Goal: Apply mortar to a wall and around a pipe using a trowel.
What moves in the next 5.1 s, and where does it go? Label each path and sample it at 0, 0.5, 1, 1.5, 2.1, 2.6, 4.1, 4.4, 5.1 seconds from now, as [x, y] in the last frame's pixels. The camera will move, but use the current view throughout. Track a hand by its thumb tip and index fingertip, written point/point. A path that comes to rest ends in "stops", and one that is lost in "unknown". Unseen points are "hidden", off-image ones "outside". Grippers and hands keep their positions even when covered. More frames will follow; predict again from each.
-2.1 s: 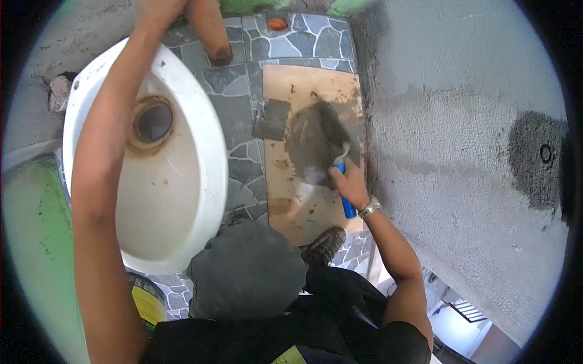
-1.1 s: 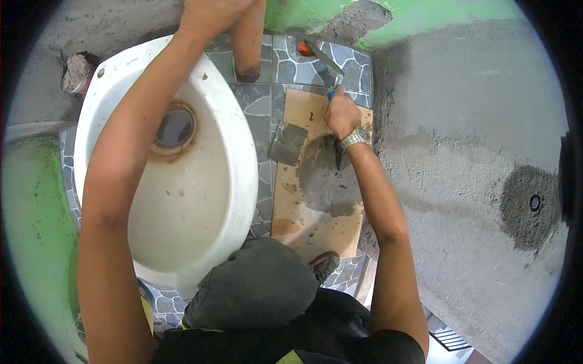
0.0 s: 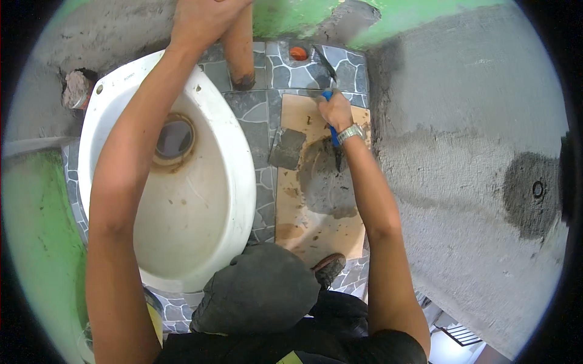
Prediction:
blue-handled trowel: [331, 86] [363, 134] [383, 130] [367, 142] [328, 88] [331, 85] [293, 44] [336, 99] [365, 129]
orange plastic pipe: [237, 36] [234, 25] [231, 29] [233, 27] [230, 20] [230, 19] [201, 7] [203, 18] [224, 26]
right hand: [319, 97]/[330, 99] [347, 144]/[347, 145] [362, 142]/[367, 139] [354, 154]/[358, 152] [324, 86]/[324, 89] [331, 80]/[328, 85] [298, 34]/[292, 35] [327, 105]/[325, 104] [356, 139]/[365, 133]

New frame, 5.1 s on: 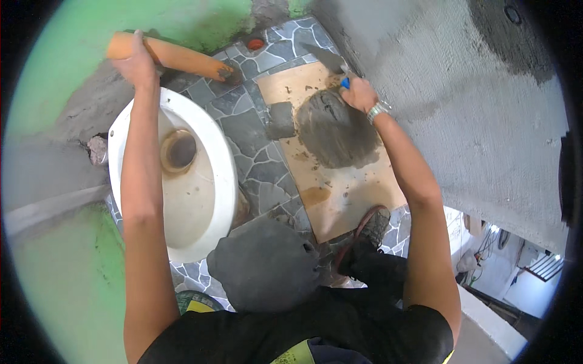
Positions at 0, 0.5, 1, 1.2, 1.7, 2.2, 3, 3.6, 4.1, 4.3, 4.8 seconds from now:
blue-handled trowel: [345, 75] [304, 46] [377, 108] [333, 81] [291, 69] [273, 52] [373, 139] [383, 154] [339, 99] [363, 128] [362, 125]
orange plastic pipe: [175, 57] [164, 51] [162, 55] [165, 57] [162, 52] [160, 50] [166, 55] [308, 143] [231, 154] [250, 148] [250, 148]
left hand: [141, 28]/[127, 34] [142, 29]/[126, 38] [148, 26]/[123, 36] [147, 27]/[126, 34] [146, 27]/[126, 37] [146, 28]/[126, 36] [145, 30]/[128, 33] [268, 144]/[288, 134] [240, 174]/[242, 170] [265, 122]/[255, 112] [281, 128]/[260, 119]
right hand: [341, 86]/[349, 78] [300, 59]/[307, 57] [375, 123]/[380, 113] [328, 86]/[330, 92] [285, 67]/[286, 70] [266, 51]/[267, 53] [373, 152]/[379, 142] [379, 168]/[382, 160] [344, 114]/[345, 106] [366, 139]/[366, 132] [363, 138]/[364, 130]

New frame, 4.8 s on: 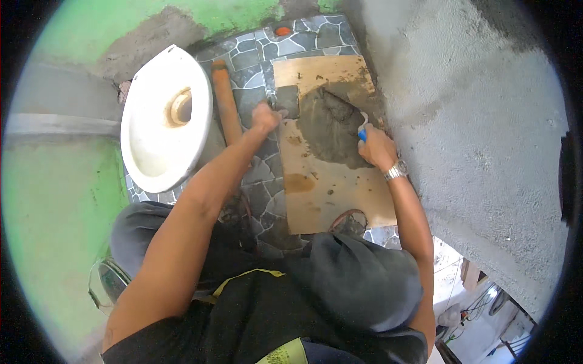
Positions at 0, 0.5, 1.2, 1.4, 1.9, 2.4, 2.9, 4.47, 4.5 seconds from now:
blue-handled trowel: [363, 124] [356, 116] [373, 122] [355, 150] [370, 172] [348, 172] [370, 163] [346, 146] [346, 146]
small square scraper: [285, 102] [274, 80] [306, 86] [315, 92] [316, 90] [301, 81] [301, 92] [329, 59] [328, 59]
left hand: [283, 111]/[267, 99] [273, 81]/[266, 81] [300, 90]/[295, 85] [309, 96]/[303, 91] [308, 92]/[301, 89] [293, 80]/[287, 77] [295, 93]/[290, 90] [304, 70]/[299, 63] [305, 69]/[300, 63]
right hand: [362, 137]/[365, 130] [355, 129]/[361, 122] [358, 139]/[368, 135] [350, 163]/[359, 157] [362, 184]/[373, 178] [364, 187]/[361, 165] [369, 175]/[374, 167] [348, 154]/[334, 152] [347, 155]/[334, 153]

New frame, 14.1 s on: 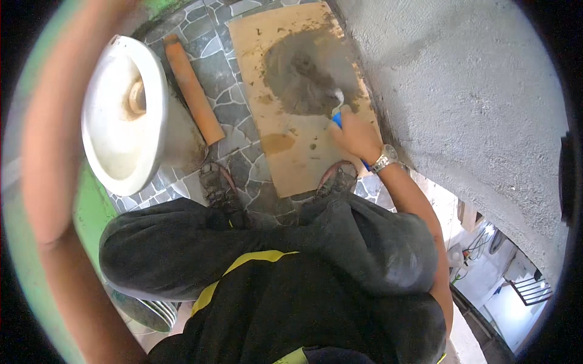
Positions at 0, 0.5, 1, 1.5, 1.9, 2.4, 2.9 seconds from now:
blue-handled trowel: [338, 107] [336, 95] [330, 120] [338, 111] [347, 86] [343, 109] [308, 59]
plywood mortar board: [300, 98] [300, 98] [300, 98] [305, 99] [297, 67] [275, 44] [271, 10]
left hand: outside [257, 103]/[238, 94] [253, 90]/[255, 89] [245, 71]/[261, 72] [227, 47]/[240, 44] [197, 29]/[215, 24] [199, 4]/outside
right hand: [333, 122]/[344, 118] [335, 108]/[345, 104] [320, 132]/[332, 132] [320, 123]/[327, 129] [342, 98]/[349, 90] [337, 121]/[350, 118] [301, 80]/[316, 81]

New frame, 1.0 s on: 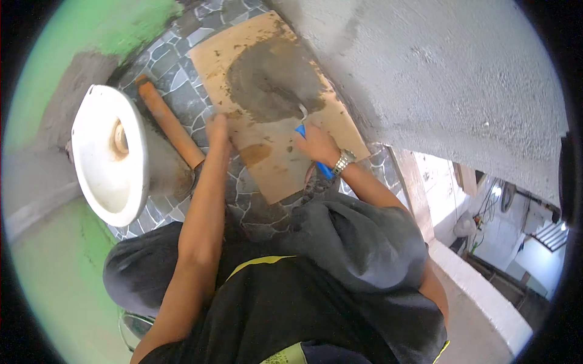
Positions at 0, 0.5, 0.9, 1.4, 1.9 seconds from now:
blue-handled trowel: [302, 120] [306, 109] [303, 82] [307, 105] [258, 67]
plywood mortar board: [277, 106] [272, 106] [252, 77] [219, 62] [193, 36]
left hand: [224, 109]/[227, 108] [212, 93]/[228, 91] [188, 75]/[200, 69] [155, 66]/[170, 57] [144, 47]/[156, 35]
right hand: [295, 133]/[307, 130] [291, 124]/[300, 129] [301, 94]/[307, 86] [304, 118]/[317, 112] [256, 87]/[272, 85]

